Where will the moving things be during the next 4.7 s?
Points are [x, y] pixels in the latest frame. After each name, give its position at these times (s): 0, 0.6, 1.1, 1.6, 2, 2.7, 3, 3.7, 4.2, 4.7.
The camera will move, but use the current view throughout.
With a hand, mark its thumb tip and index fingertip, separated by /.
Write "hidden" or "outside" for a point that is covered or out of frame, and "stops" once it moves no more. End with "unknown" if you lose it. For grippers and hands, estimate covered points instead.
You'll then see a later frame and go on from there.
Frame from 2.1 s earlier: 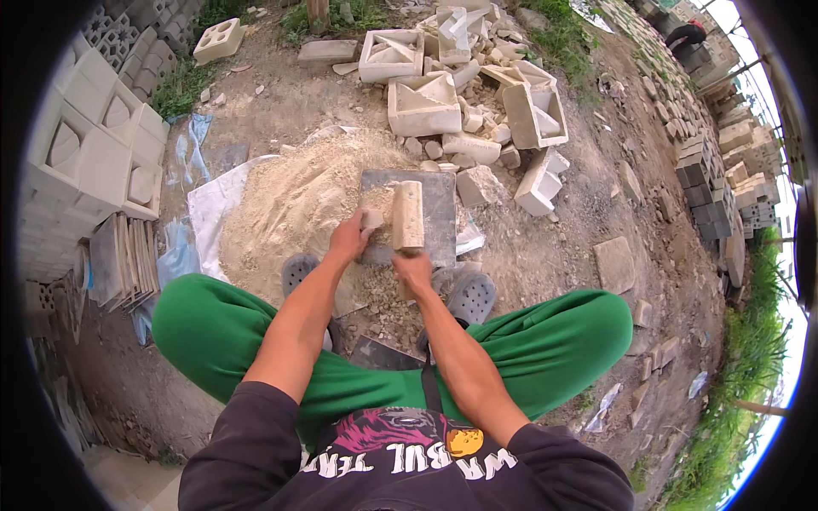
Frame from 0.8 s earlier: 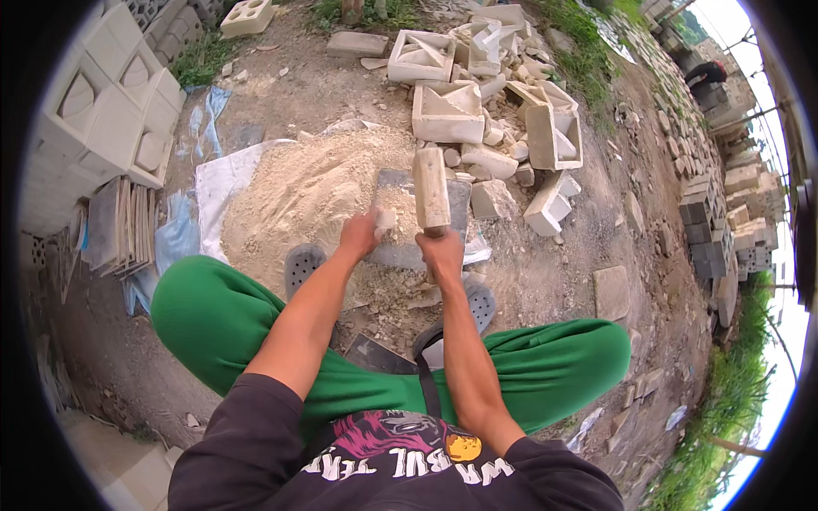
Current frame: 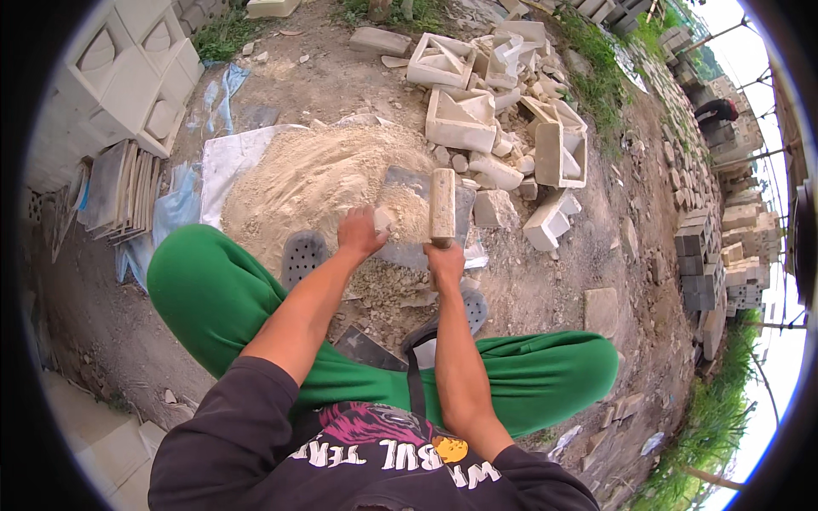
wooden mallet: [442, 208] [440, 220] [460, 175] [426, 212] [426, 221] [444, 223] [438, 221] [444, 218] [433, 196] [442, 181]
small beige stone chunk: [381, 220] [385, 210] [371, 217] hidden hidden [357, 215] [357, 215] [357, 215] hidden hidden
left hand: [386, 231]/[376, 209] [393, 226]/[401, 212] [374, 228]/[375, 204] [377, 226]/[379, 205] [386, 226]/[391, 206] [391, 238]/[392, 217] [394, 229]/[393, 214] [398, 219]/[399, 207] [366, 221]/[366, 203] [365, 226]/[364, 205]
right hand: [427, 245]/[437, 246] [419, 252]/[425, 254] [429, 216]/[438, 214] [412, 249]/[420, 253] [416, 257]/[426, 258] [422, 256]/[425, 256] [416, 253]/[420, 254] [422, 253]/[428, 253] [410, 234]/[415, 237] [414, 224]/[420, 227]

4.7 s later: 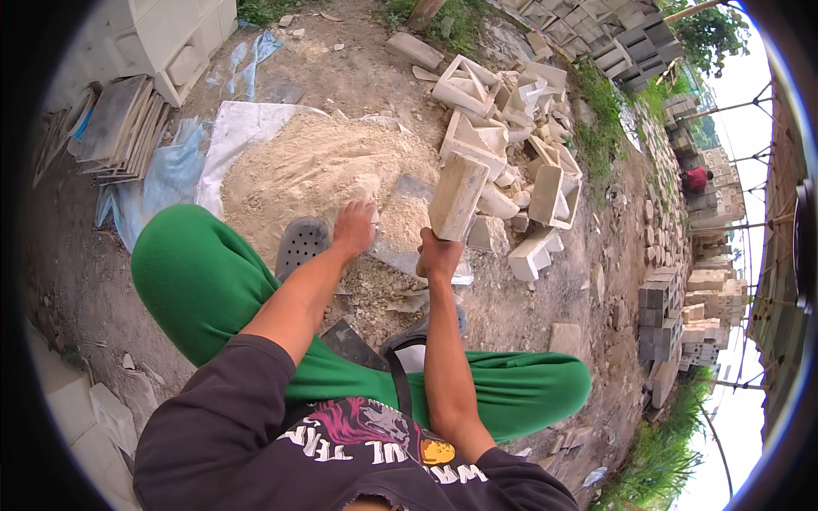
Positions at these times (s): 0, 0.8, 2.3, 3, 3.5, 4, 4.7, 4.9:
wooden mallet: [456, 199] [446, 239] [443, 235] [419, 229] [415, 228] [456, 227] [417, 221] [435, 222]
left hand: [370, 225]/[374, 205] [379, 228]/[379, 229] [398, 226]/[398, 222] [374, 222]/[373, 204] [378, 222]/[377, 207] [392, 234]/[392, 209] [382, 232]/[386, 219] [386, 236]/[391, 225]
right hand: [422, 233]/[425, 237] [422, 267]/[422, 268] [417, 262]/[417, 265] [402, 265]/[406, 267] [402, 262]/[406, 267] [428, 257]/[429, 260] [405, 252]/[411, 254] [416, 257]/[419, 261]

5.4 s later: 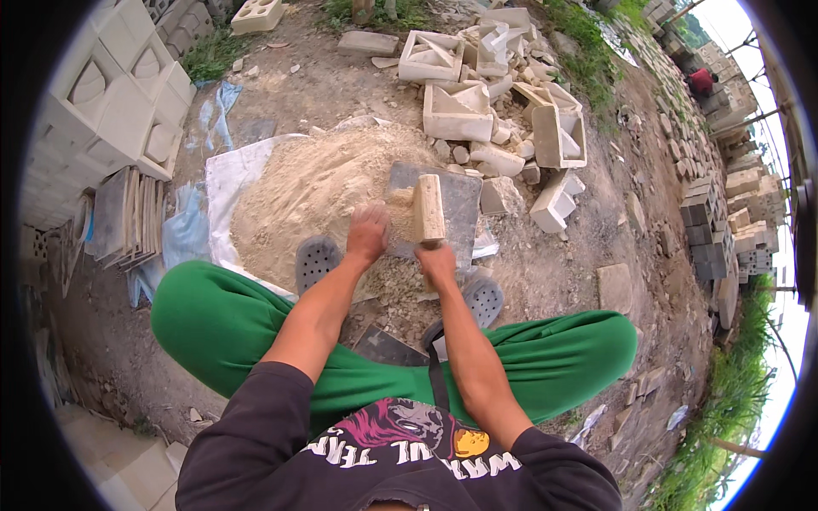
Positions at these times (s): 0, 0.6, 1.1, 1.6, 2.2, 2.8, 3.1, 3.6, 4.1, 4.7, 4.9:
wooden mallet: [429, 211] [408, 218] [422, 203] [445, 193] [451, 199] [441, 199] [415, 221] [496, 229] [488, 222] [445, 182] [436, 184]
gray square tile: [432, 215] [432, 215] [432, 215] [432, 215] [432, 215] [432, 215] [431, 214] [432, 215] [429, 209] [352, 145] [313, 142]
left hand: [386, 229]/[389, 213] [370, 228]/[366, 208] [370, 229]/[366, 209] [385, 241]/[383, 226] [395, 245]/[397, 236] [384, 250]/[379, 243] [379, 233]/[372, 240] [383, 226]/[373, 241] [380, 207]/[382, 234] [294, 174]/[314, 194] [265, 179]/[287, 190]
right hand: [421, 248]/[428, 250] [412, 250]/[421, 246] [412, 241]/[422, 236] [429, 233]/[439, 234] [434, 240]/[442, 240] [425, 237]/[435, 236] [413, 260]/[423, 259] [470, 256]/[478, 259] [461, 250]/[469, 252] [426, 220]/[432, 219] [417, 221]/[421, 221]

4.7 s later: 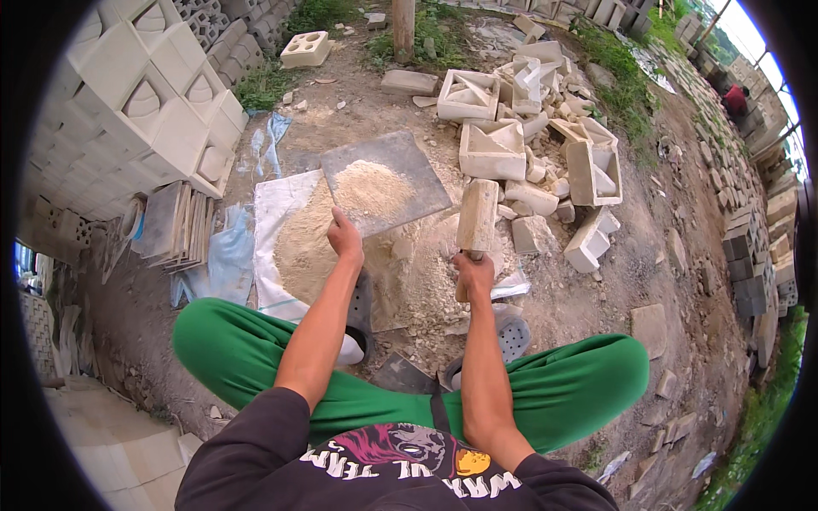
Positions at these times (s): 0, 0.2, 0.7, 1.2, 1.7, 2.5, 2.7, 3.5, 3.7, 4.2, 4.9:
wooden mallet: [477, 220] [467, 221] [412, 212] [412, 213] [388, 215] [385, 224] [387, 228] [392, 229] [397, 239] [375, 258] [390, 236]
gray square tile: [385, 183] [349, 178] [334, 177] [330, 177] [323, 171] [324, 172] [323, 175] [345, 211] [342, 215] [345, 211] [354, 211]
left hand: [333, 207]/[352, 226] [306, 209]/[326, 220] [298, 213]/[314, 221] [296, 214]/[313, 221] [293, 213]/[309, 220] [295, 209]/[309, 216] [295, 211]/[310, 218] [321, 231]/[323, 227] [320, 239]/[320, 234] [318, 243]/[322, 240] [326, 237]/[327, 232]
right hand: [457, 257]/[464, 255] [447, 257]/[452, 257] [408, 254]/[415, 252] [407, 255]/[413, 255] [388, 259]/[396, 258] [386, 267]/[393, 266] [386, 271]/[393, 268] [384, 265]/[393, 258] [382, 276]/[391, 269] [374, 288]/[382, 280] [388, 274]/[396, 265]

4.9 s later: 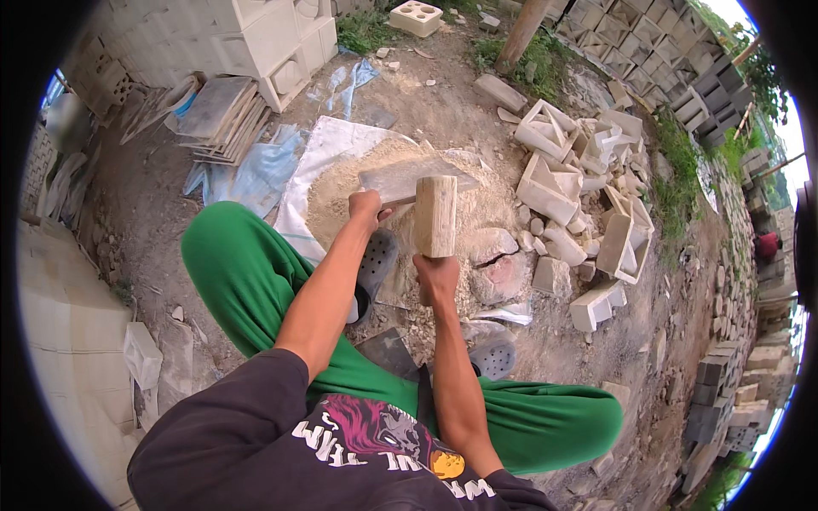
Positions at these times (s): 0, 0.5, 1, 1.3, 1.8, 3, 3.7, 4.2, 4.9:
wooden mallet: [436, 220] [558, 280] [544, 300] [519, 288] [534, 295] [517, 296] [525, 285] [656, 95] [555, 258]
gray square tile: [412, 181] [482, 198] [501, 258] [493, 260] stops
small beige stone chunk: hidden hidden [435, 234] [435, 234] [440, 235] [474, 262] [478, 262] stops
left hand: [372, 194]/[373, 189] [447, 201]/[436, 191] [460, 257]/[457, 246] [442, 258]/[437, 239] [451, 245]/[439, 224] [482, 272]/[471, 252] [480, 272]/[481, 247] stops
right hand: [419, 253]/[429, 248] [520, 288]/[518, 290] [509, 309]/[509, 312] [487, 304]/[489, 309] [500, 312]/[504, 318] [483, 310]/[488, 318] [495, 298]/[500, 304] [644, 71]/[647, 81] [526, 282]/[526, 290]

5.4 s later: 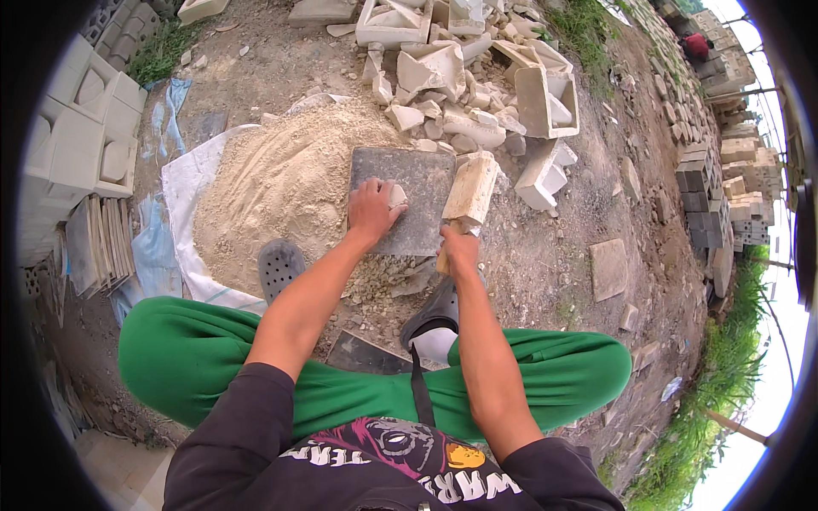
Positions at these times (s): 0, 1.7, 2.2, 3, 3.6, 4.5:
wooden mallet: [469, 194] [429, 212] [419, 204] [427, 188] [426, 185] [417, 198]
small beige stone chunk: [395, 195] [378, 201] [384, 207] stops
left hand: [403, 208]/[390, 184] [379, 207]/[368, 191] [386, 212]/[373, 210] [383, 211]/[372, 210] stops
right hand: [442, 229]/[445, 237] [404, 251]/[411, 252] [404, 242]/[412, 242] [408, 233]/[417, 233] [403, 231]/[415, 224] [404, 243]/[413, 245]

